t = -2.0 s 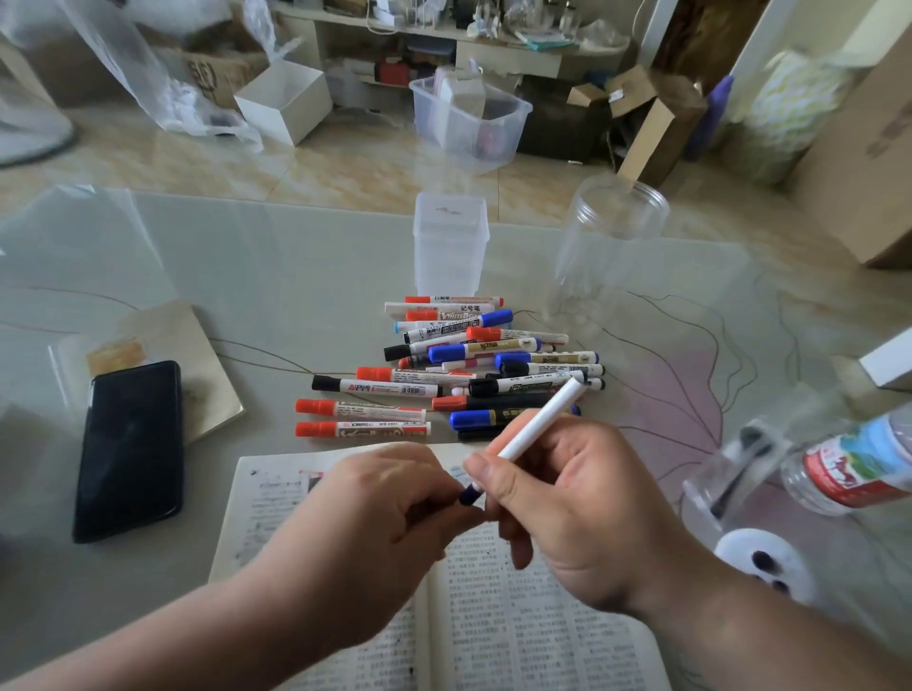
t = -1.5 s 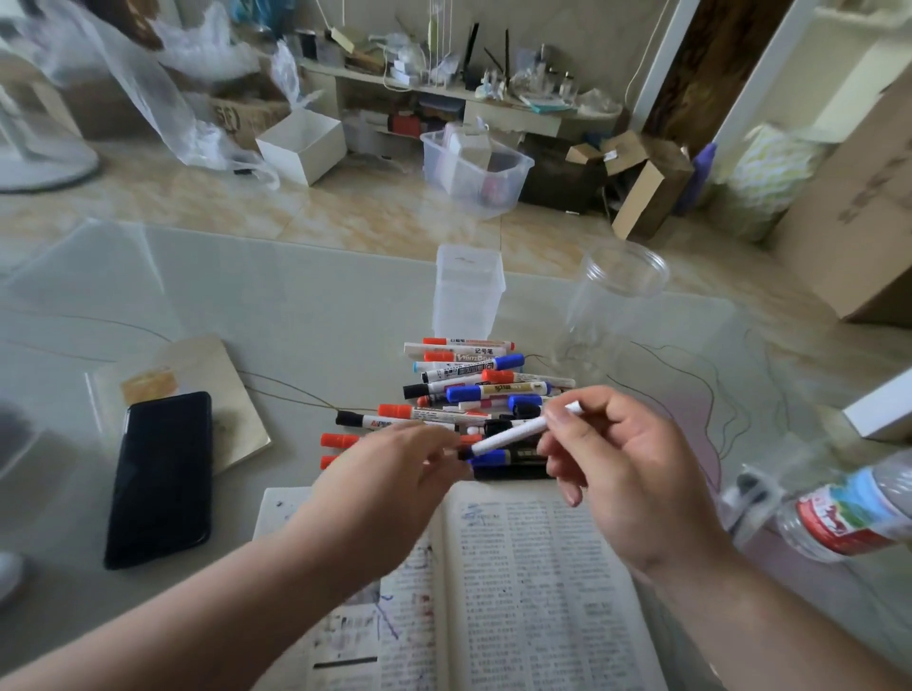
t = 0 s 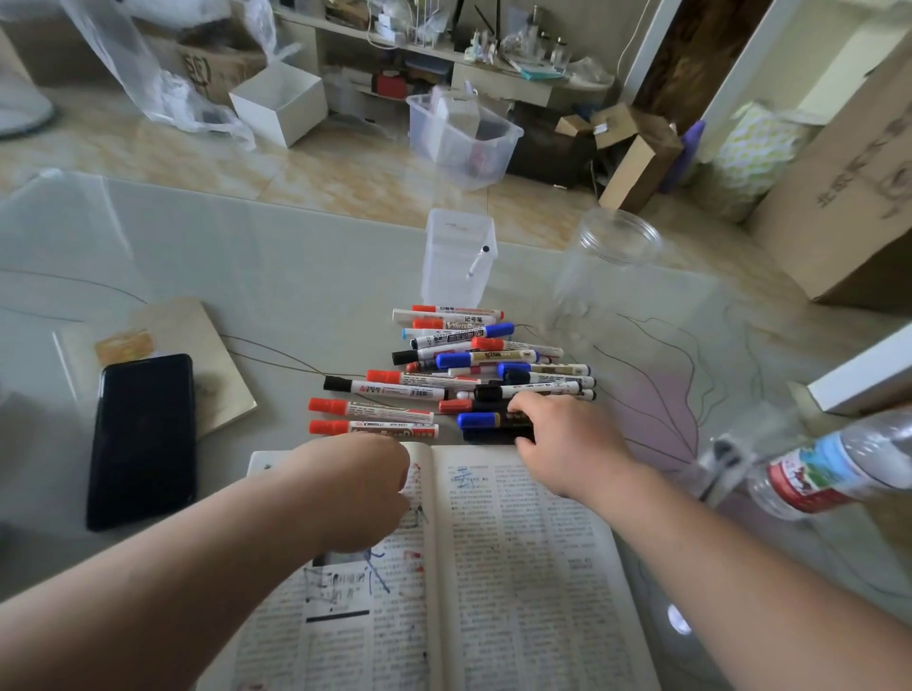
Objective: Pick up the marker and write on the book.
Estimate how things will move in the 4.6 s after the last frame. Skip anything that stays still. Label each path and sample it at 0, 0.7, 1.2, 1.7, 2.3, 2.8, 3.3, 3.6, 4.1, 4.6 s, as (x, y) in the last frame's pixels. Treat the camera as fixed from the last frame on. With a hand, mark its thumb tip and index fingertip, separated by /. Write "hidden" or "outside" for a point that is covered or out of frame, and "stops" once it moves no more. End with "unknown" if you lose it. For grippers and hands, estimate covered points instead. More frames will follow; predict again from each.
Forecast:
black and gold marker with blue cap: (507, 420) (539, 533) (614, 470) (555, 435) (556, 444) (545, 452) (553, 447) (548, 453) (545, 458) (554, 450)
left hand: (408, 485)/(394, 482) (519, 527)/(525, 521) (554, 522)/(538, 500) (491, 566)/(496, 465) (486, 589)/(489, 467) (469, 631)/(483, 471) stops
right hand: (517, 427)/(507, 403) (514, 536)/(520, 525) (572, 471)/(579, 491) (515, 444)/(521, 450) (519, 452)/(530, 456) (504, 464)/(508, 462) (516, 456)/(525, 459) (509, 457)/(513, 456) (504, 468)/(508, 470) (513, 461)/(521, 468)

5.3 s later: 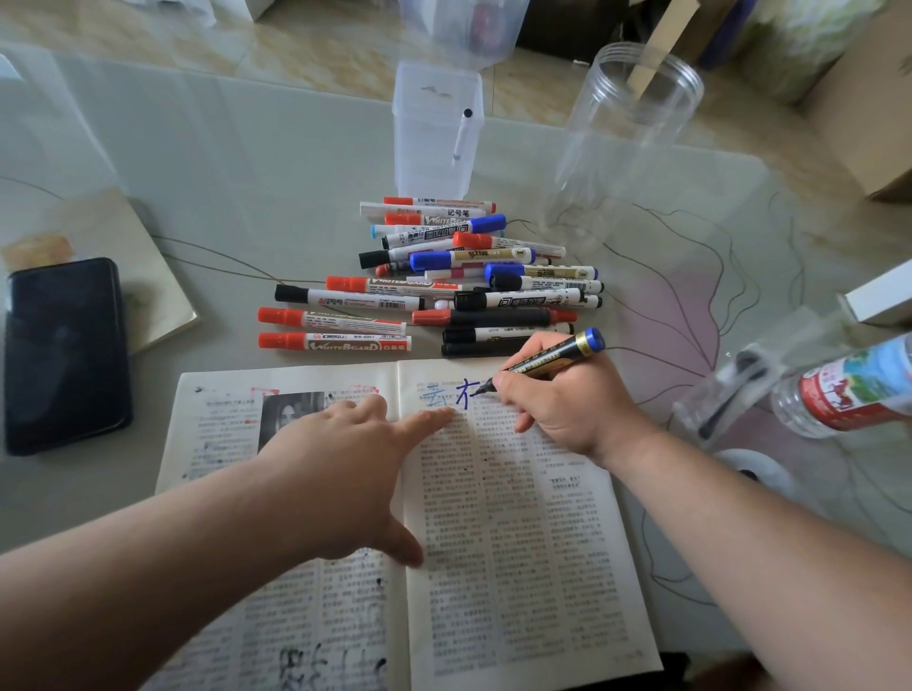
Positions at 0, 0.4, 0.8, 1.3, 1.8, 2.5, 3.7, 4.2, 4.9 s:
black and gold marker with blue cap: (542, 362) (541, 367) (537, 370) (569, 333) (566, 351) (516, 334) (727, 64) (597, 183) (597, 183)
left hand: (440, 556)/(460, 390) (440, 554)/(460, 389) (439, 556)/(461, 390) (474, 449)/(445, 250) (508, 490)/(506, 262) (480, 336)/(451, 370) (481, 366)/(479, 300) (461, 394)/(432, 416) (421, 526)/(449, 406)
right hand: (497, 376)/(507, 384) (495, 382)/(506, 387) (490, 391)/(504, 394) (505, 361)/(500, 353) (510, 365)/(498, 365) (544, 336)/(544, 317) (785, 29)/(772, 13) (570, 270)/(568, 271) (527, 362)/(528, 355)

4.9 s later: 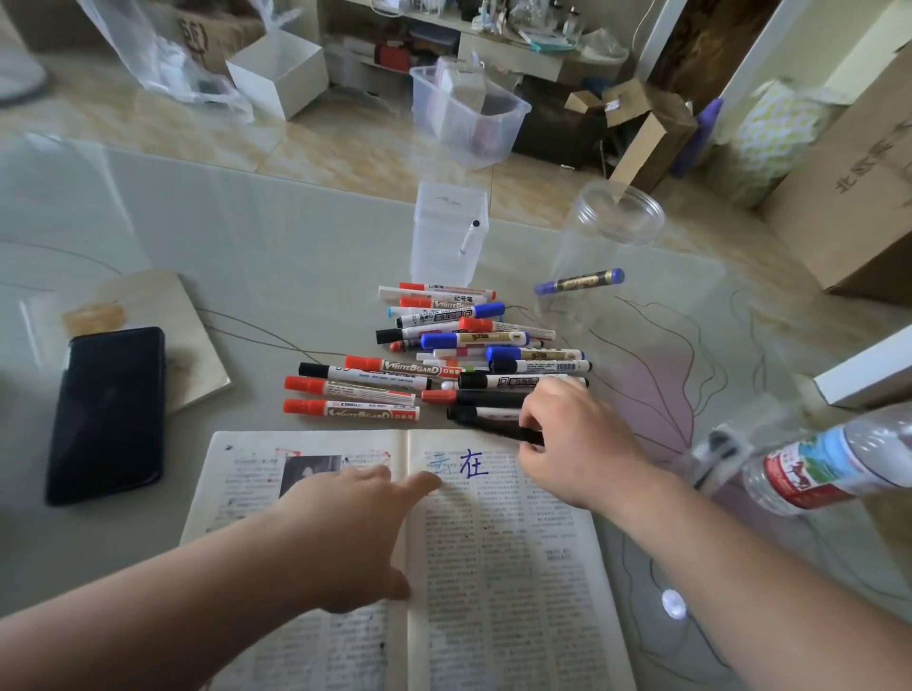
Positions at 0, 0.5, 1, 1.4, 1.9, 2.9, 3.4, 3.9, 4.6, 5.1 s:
all-black marker: (506, 430) (570, 527) (616, 569) (560, 489) (529, 440) (562, 433) (540, 440) (541, 443) (546, 446) (547, 450)
left hand: (426, 588)/(454, 473) (487, 564)/(482, 419) (536, 550)/(564, 537) (506, 463)/(508, 415) (477, 465)/(479, 481) (420, 526)/(483, 468) (415, 532)/(491, 470) (416, 534)/(492, 470) (416, 530)/(494, 474) (427, 525)/(447, 496)
right hand: (523, 435)/(524, 428) (562, 506)/(511, 485) (533, 503)/(544, 539) (522, 447)/(517, 481) (552, 445)/(529, 418) (522, 442)/(525, 439) (501, 446)/(511, 446) (499, 451)/(509, 454) (508, 448)/(522, 455) (505, 455)/(521, 462)

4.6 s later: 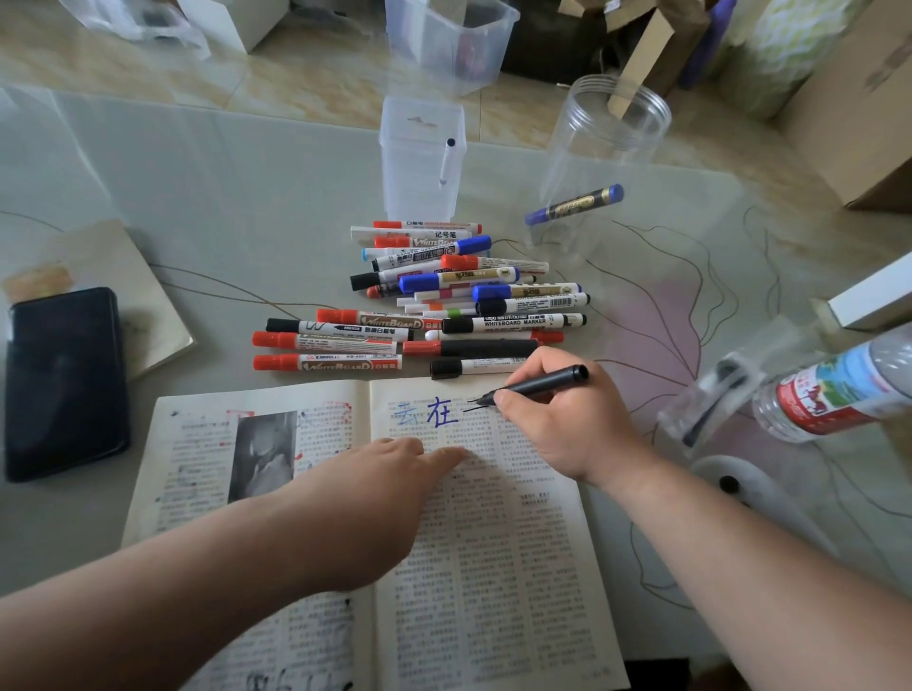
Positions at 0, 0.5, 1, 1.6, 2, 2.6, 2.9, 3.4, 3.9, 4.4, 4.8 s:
all-black marker: (533, 386) (535, 390) (562, 358) (524, 386) (465, 373) (485, 331) (622, 201) (576, 191) stops
white whiteboard marker with black cap: (484, 366) (484, 366) (484, 366) (484, 366) (484, 366) (484, 366) (484, 366) (484, 366) (481, 368) (480, 379) (531, 484)
left hand: (401, 483)/(482, 420) (414, 476)/(433, 446) (459, 442)/(448, 427) (476, 428)/(482, 421) (433, 330)/(427, 391) (416, 283)/(419, 339) (424, 274)/(433, 305) (443, 309)/(439, 330) (395, 298)/(399, 318) (389, 299)/(393, 316) (508, 479)/(527, 460)
right hand: (497, 391)/(513, 398) (495, 399)/(512, 405) (520, 379)/(525, 378) (488, 412)/(489, 401) (508, 369)/(513, 369) (483, 318)/(504, 322) (651, 177)/(648, 177) (680, 82)/(690, 70) (525, 375)/(512, 356) (522, 376)/(518, 368) (518, 464)/(522, 452)

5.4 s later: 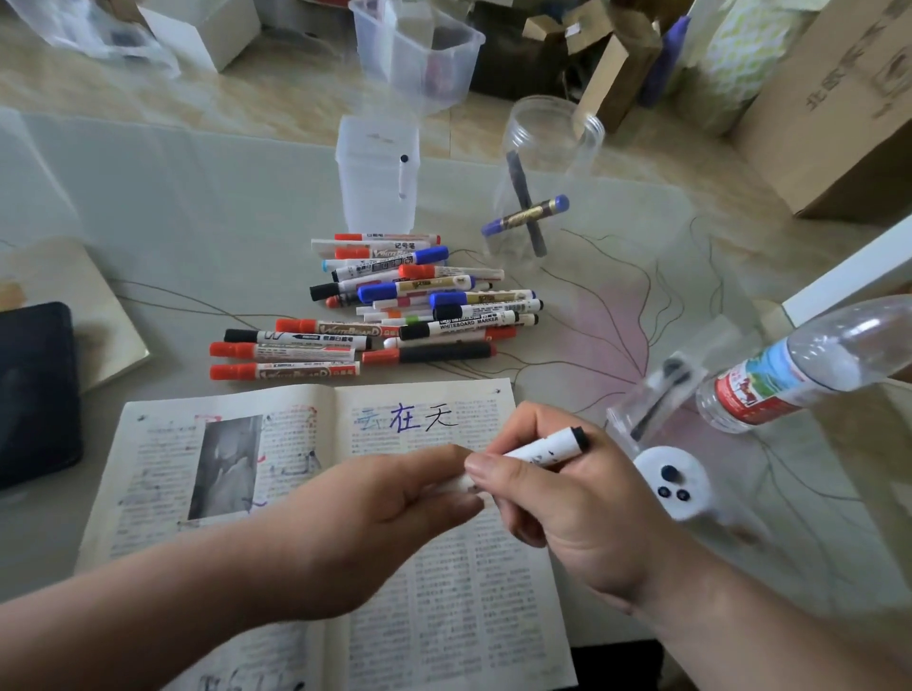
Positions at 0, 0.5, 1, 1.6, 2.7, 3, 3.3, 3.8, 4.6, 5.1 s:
white whiteboard marker with black cap: (513, 462) (534, 367) (509, 370) (517, 370) (514, 368) (508, 371) (511, 374) (508, 383) (513, 378) (516, 376)
left hand: (488, 492)/(491, 497) (389, 490)/(426, 475) (384, 482)/(424, 471) (388, 483)/(429, 464) (390, 485)/(428, 466) stops
right hand: (471, 460)/(491, 479) (516, 376)/(499, 378) (477, 383)/(489, 391) (485, 380)/(500, 390) (494, 387)/(508, 387) (483, 380)/(494, 388) (483, 387)/(497, 395) (478, 397)/(497, 405) (490, 403)/(512, 406) (490, 395)/(507, 401)

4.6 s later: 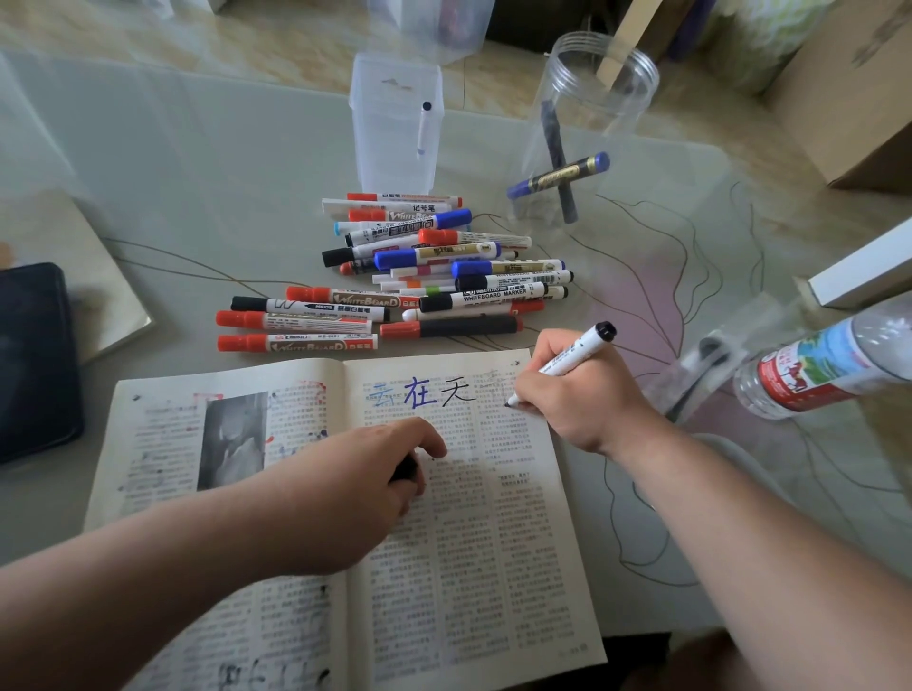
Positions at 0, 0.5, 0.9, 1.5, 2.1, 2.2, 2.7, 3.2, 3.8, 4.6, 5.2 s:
white whiteboard marker with black cap: (563, 362) (566, 358) (571, 346) (550, 356) (526, 376) (515, 364) (470, 368) (617, 380) hidden outside hidden
left hand: (418, 471)/(452, 452) (417, 473)/(451, 453) (425, 487)/(443, 424) (451, 475)/(447, 368) (460, 436)/(455, 426) (448, 410)/(450, 407) (418, 407)/(409, 423) (556, 388)/(534, 400) unknown
right hand: (518, 382)/(543, 387) (519, 374)/(536, 380) (516, 361)/(536, 369) (498, 375)/(486, 385) (491, 411)/(493, 384) (514, 381)/(498, 352) (525, 334)/(531, 374) (601, 362)/(630, 388) outside outside outside

